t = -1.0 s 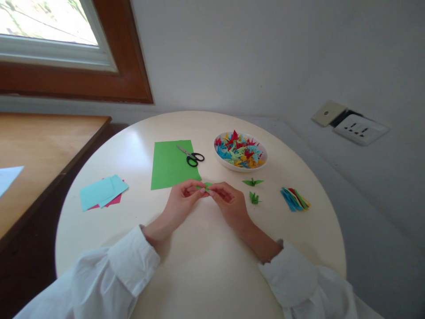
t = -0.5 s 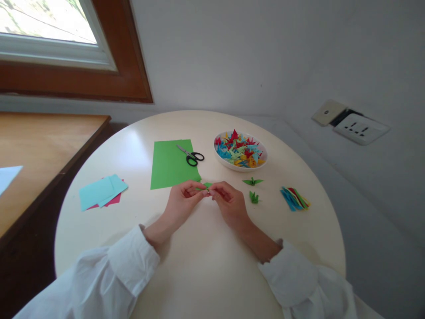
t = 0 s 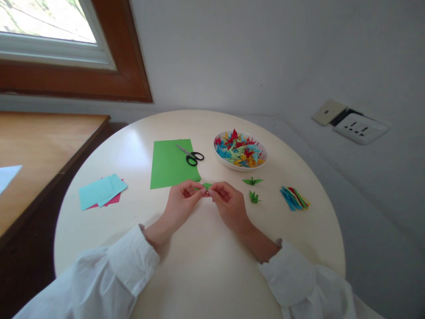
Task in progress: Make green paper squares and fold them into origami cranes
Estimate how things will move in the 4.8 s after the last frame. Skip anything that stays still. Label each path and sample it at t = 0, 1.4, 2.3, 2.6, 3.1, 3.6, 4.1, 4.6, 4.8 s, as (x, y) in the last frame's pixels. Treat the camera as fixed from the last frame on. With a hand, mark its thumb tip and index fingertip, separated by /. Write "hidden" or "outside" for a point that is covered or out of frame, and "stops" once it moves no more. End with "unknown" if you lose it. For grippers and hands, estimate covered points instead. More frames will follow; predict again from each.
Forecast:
small folded green paper: (207, 187) (208, 189) (205, 189) (205, 188) (205, 189) (208, 196) (210, 199) (207, 190) (204, 194)
left hand: (208, 190)/(204, 190) (211, 190)/(198, 186) (212, 193)/(208, 195) (209, 190)/(205, 195) (207, 189)/(202, 193) (213, 195)/(209, 187) (215, 197)/(208, 189) (210, 188)/(204, 189) (209, 189)/(205, 190)
right hand: (210, 191)/(209, 193) (210, 192)/(218, 188) (209, 191)/(214, 188) (211, 189)/(211, 193) (209, 193)/(209, 197) (209, 190)/(210, 192) (211, 189)/(213, 197) (210, 190)/(210, 183) (206, 194)/(204, 193)

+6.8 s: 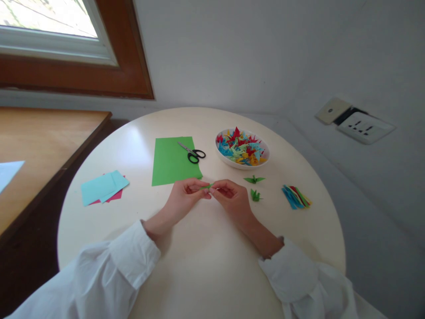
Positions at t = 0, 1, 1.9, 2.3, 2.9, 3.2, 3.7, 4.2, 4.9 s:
small folded green paper: (209, 187) (210, 187) (211, 195) (208, 194) (210, 195) (211, 197) (213, 196) (214, 191) (208, 187)
left hand: (213, 191)/(211, 188) (214, 189)/(209, 189) (217, 197)/(209, 209) (217, 197)/(209, 207) (217, 192)/(206, 205) (217, 192)/(207, 206) (215, 195)/(212, 208) (219, 199)/(213, 202) (215, 191)/(209, 189)
right hand: (211, 190)/(212, 190) (211, 188)/(220, 182) (211, 188)/(220, 203) (211, 188)/(219, 202) (211, 187)/(219, 202) (211, 187)/(218, 204) (213, 187)/(219, 206) (216, 183)/(221, 200) (214, 186)/(215, 187)

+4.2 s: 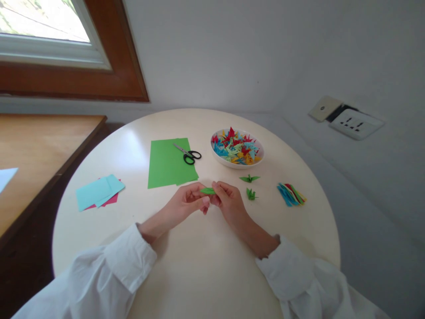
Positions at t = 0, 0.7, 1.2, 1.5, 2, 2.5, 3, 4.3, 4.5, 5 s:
small folded green paper: (209, 191) (203, 187) stops
left hand: (213, 199)/(209, 202) (210, 191)/(204, 190) (208, 187)/(202, 186) (208, 189)/(201, 189) (209, 188)/(203, 190) (210, 189)/(203, 189) (209, 190)/(203, 190) (204, 189)/(201, 189) stops
right hand: (210, 183)/(217, 200) (209, 186)/(211, 187) (208, 188)/(202, 187) (206, 190)/(202, 189) (205, 192)/(203, 190) (205, 192)/(203, 191) (205, 191)/(203, 190) (207, 190)/(205, 186) (206, 190)/(205, 188) (206, 191)/(205, 192)

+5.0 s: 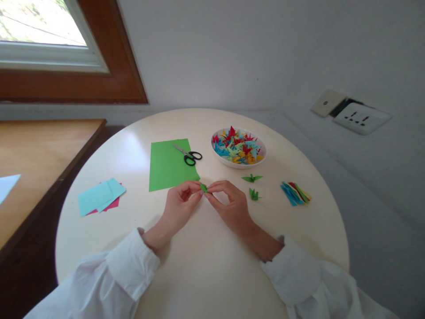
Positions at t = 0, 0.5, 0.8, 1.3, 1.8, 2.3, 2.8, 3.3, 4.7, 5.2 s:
right hand: (207, 193)/(207, 194) (208, 192)/(209, 192) (209, 193)/(208, 193) (208, 193)/(208, 194) (209, 191)/(210, 194) (208, 191)/(209, 192) (207, 191)/(209, 191) (206, 192)/(209, 188) (200, 196)/(206, 203) (203, 192)/(209, 199)

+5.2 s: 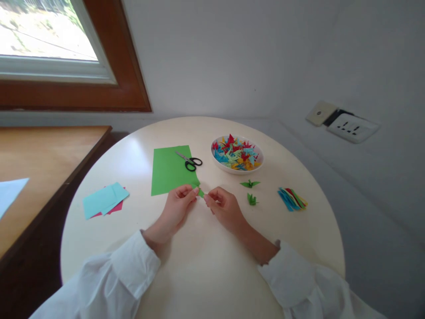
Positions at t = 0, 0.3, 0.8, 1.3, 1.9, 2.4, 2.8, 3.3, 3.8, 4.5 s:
small folded green paper: (201, 193) (202, 196) (205, 201) (211, 206) (208, 200) (202, 201) (204, 197) (200, 202) stops
left hand: (203, 189)/(194, 196) (206, 192)/(199, 201) (208, 199)/(202, 209) (216, 208)/(215, 218) (212, 205)/(206, 215) (207, 200)/(205, 201) (208, 199)/(206, 201) (203, 194)/(199, 201) (205, 195)/(199, 204) (205, 197)/(201, 205)
right hand: (203, 196)/(208, 203) (204, 197)/(208, 209) (205, 196)/(210, 209) (207, 196)/(213, 210) (223, 180)/(228, 198) (213, 192)/(220, 204) (204, 204)/(208, 211) (207, 206)/(208, 215) (205, 204)/(207, 202) (205, 206)/(197, 206)

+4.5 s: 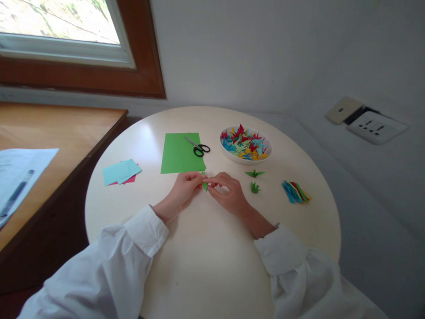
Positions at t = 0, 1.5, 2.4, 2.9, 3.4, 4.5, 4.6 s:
left hand: (210, 177)/(205, 184) (215, 182)/(212, 177) (212, 178)/(208, 182) (214, 181)/(208, 180) (214, 180)/(208, 182) (213, 179)/(208, 177) (213, 179)/(208, 177)
right hand: (209, 185)/(202, 184) (214, 180)/(211, 179) (211, 179)/(211, 181) stops

